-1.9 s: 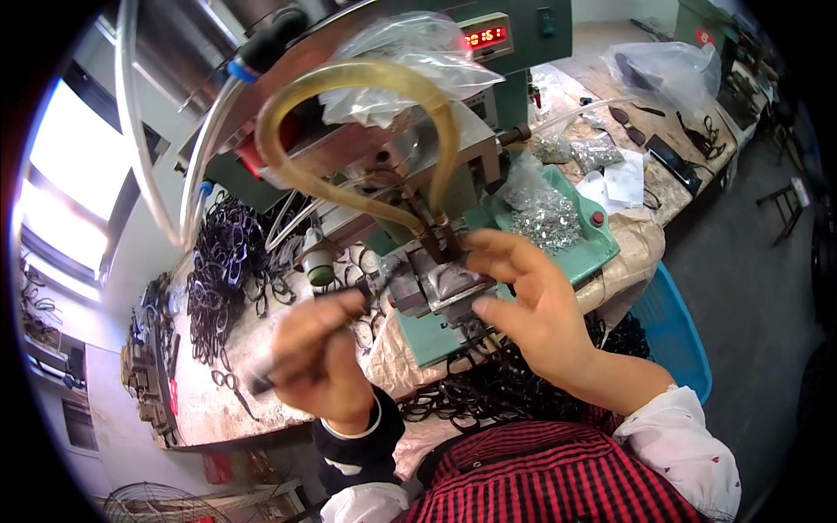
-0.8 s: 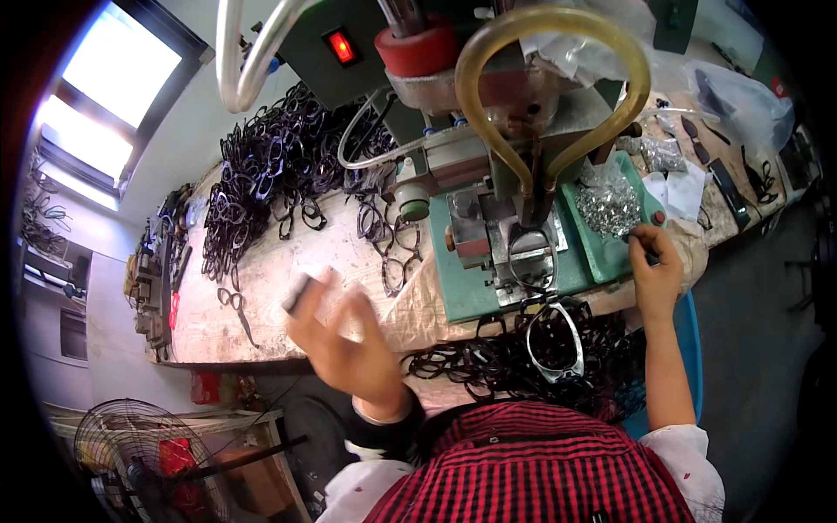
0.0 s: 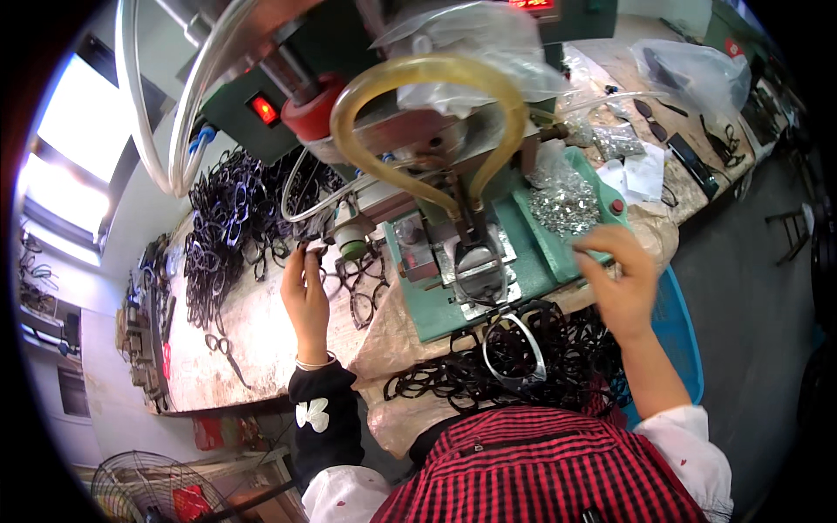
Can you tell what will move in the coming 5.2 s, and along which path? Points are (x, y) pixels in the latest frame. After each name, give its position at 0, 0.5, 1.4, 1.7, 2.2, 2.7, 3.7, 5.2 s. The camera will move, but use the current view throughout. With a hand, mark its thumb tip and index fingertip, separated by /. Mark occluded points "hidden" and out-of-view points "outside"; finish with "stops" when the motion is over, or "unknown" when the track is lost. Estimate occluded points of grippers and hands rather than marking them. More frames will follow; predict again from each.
black eyeglass frame: (318, 261) (313, 332) (493, 314) (490, 317) (495, 316) (495, 316) hidden hidden
black eyeglass frame: hidden hidden hidden hidden hidden (306, 282) (482, 304) (496, 315)
black eyeglass frame: hidden hidden hidden hidden (356, 294) (356, 294) (356, 294) (321, 297)
left hand: (310, 258)/(308, 245) (301, 321)/(330, 300) (500, 290)/(511, 309) (465, 329)/(503, 338) (319, 266)/(307, 276) (303, 281)/(309, 290) (478, 331)/(491, 316) (321, 289)/(319, 289)
right hand: (582, 261)/(581, 246) (496, 231)/(506, 185) (600, 234)/(604, 219) (580, 235)/(588, 231) (593, 233)/(593, 228) (589, 244)/(589, 234) (563, 233)/(552, 207) (637, 257)/(640, 248)

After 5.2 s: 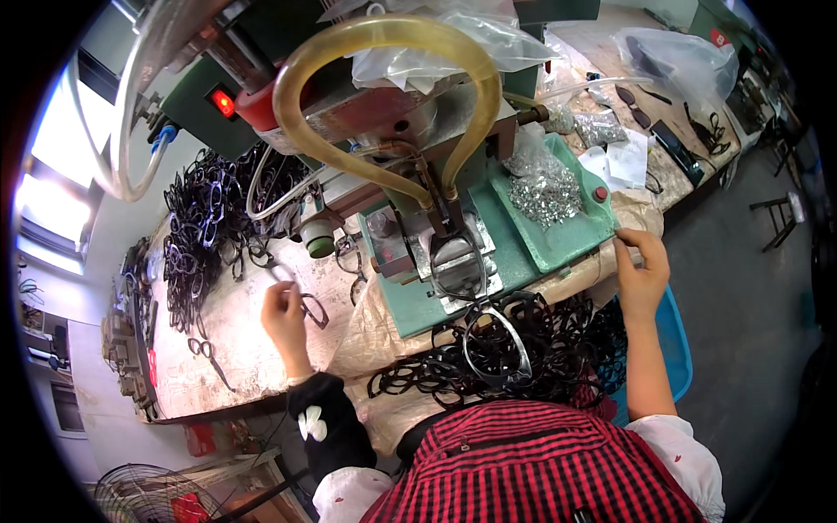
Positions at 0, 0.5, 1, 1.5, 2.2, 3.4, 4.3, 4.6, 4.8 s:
black eyeglass frame: (298, 295) (327, 281) (304, 306) (469, 312) (469, 309) (465, 307) hidden hidden hidden
black eyeglass frame: hidden hidden hidden (355, 264) (343, 270) (269, 261) (468, 312) (493, 301) (493, 301)
black eyeglass frame: hidden hidden hidden hidden hidden hidden (331, 266) (330, 266) (317, 230)
left hand: (298, 288)/(295, 288) (311, 280)/(313, 271) (308, 312)/(315, 306) (474, 324)/(486, 309) (336, 274)/(343, 254) (281, 272)/(277, 238) (478, 327)/(491, 304) (343, 275)/(331, 257) (317, 247)/(318, 244)
right hand: (621, 244)/(623, 235) (465, 221)/(475, 172) (466, 251)/(474, 186) (576, 224)/(578, 210) (550, 212)/(549, 202) (447, 228)/(458, 178) (562, 232)/(568, 227) (561, 220)/(562, 213) (571, 212)/(567, 202)

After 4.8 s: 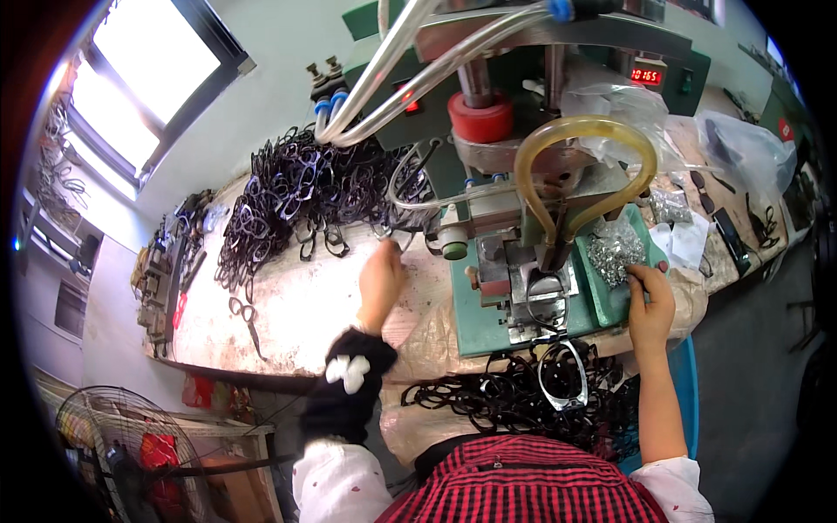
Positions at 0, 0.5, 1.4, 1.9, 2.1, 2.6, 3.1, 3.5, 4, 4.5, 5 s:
black eyeglass frame: hidden (389, 276) (426, 252) (554, 341) (550, 340) (554, 342) (554, 342) (554, 342) (555, 338) hidden hidden
black eyeglass frame: hidden hidden hidden (362, 314) (362, 314) (362, 314) (362, 314) (407, 299) (465, 306) (560, 348) (554, 345)
left hand: (397, 253)/(397, 251) (399, 272)/(390, 260) (427, 265)/(426, 252) (546, 358)/(567, 342) (541, 358)/(561, 344) (383, 336)/(380, 317) (351, 287)/(344, 276) (388, 281)/(389, 275) (366, 303)/(405, 288) (563, 329)/(564, 347) (564, 316)/(564, 342)
right hand: (635, 279)/(634, 269) (654, 318)/(658, 309) (547, 276)/(561, 232) (627, 302)/(623, 283) (654, 267)/(658, 246) (624, 297)/(628, 298) (619, 268)/(622, 256) (628, 325)/(631, 308) (549, 269)/(564, 228) (615, 296)/(610, 276) (627, 302)/(631, 297)

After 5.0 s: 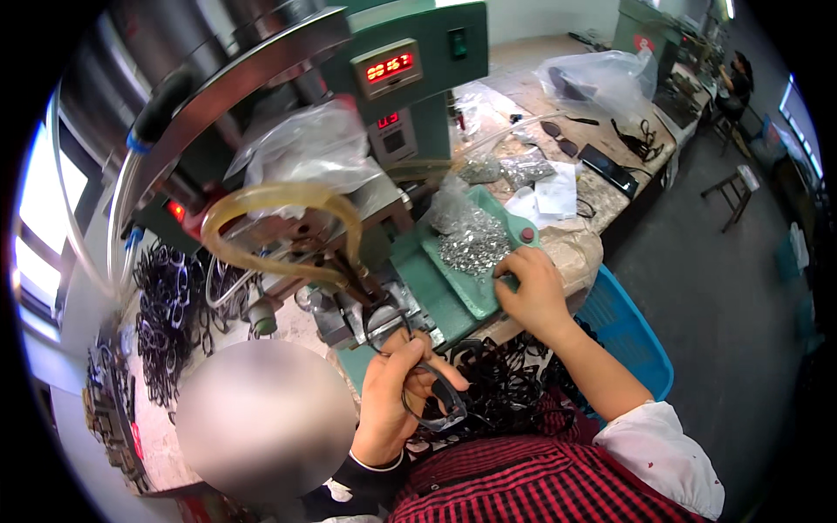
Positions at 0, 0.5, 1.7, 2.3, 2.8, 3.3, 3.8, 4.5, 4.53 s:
black eyeglass frame: (415, 366) (406, 413) (406, 413) hidden hidden hidden hidden hidden hidden
black eyeglass frame: (262, 366) (262, 366) (270, 358) (411, 363) (418, 368) (421, 363) stops
black eyeglass frame: hidden hidden hidden (273, 373) (273, 373) (281, 378) (284, 375) (260, 356) (243, 373)
left hand: (415, 334)/(428, 357) (204, 372)/(202, 360) (260, 366)/(261, 354) (407, 389)/(418, 361) (414, 377)/(422, 358) (279, 360)/(280, 372) (270, 328)/(263, 328) (256, 362)/(256, 350) (250, 367)/(249, 354)
right hand: (502, 282)/(504, 276) (461, 264)/(463, 252) (394, 288)/(397, 248) (480, 281)/(469, 262) (497, 280)/(502, 272) (478, 264)/(475, 255) (537, 276)/(536, 268) (393, 290)/(398, 242) (390, 292)/(394, 243)

